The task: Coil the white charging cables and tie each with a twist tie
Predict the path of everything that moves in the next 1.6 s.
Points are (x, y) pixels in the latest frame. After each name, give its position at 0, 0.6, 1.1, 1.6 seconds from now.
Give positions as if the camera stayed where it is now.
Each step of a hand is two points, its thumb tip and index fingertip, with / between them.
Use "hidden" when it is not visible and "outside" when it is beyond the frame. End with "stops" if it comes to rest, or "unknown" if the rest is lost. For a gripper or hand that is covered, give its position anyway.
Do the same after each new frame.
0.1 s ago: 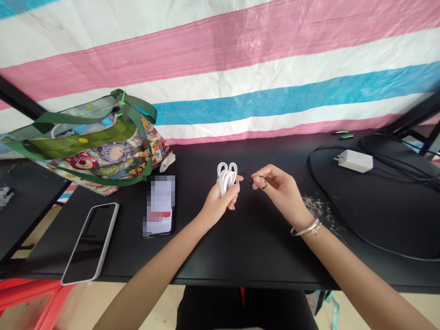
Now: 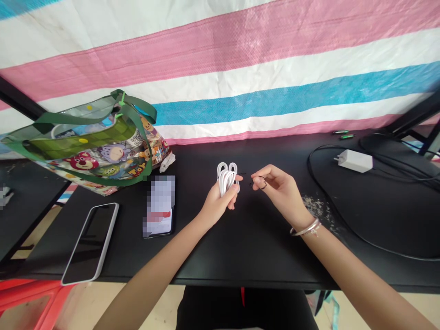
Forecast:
coiled white charging cable: (227, 182) (233, 187) (235, 187) (230, 183)
black twist tie: (262, 183) (256, 189) (251, 189) (249, 186)
left hand: (242, 182)/(243, 180) (246, 190)/(247, 191) (250, 192)/(244, 193) (248, 184)/(239, 193)
right hand: (252, 178)/(253, 181) (246, 184)/(250, 188) (243, 185)/(249, 191) (242, 187)/(244, 186)

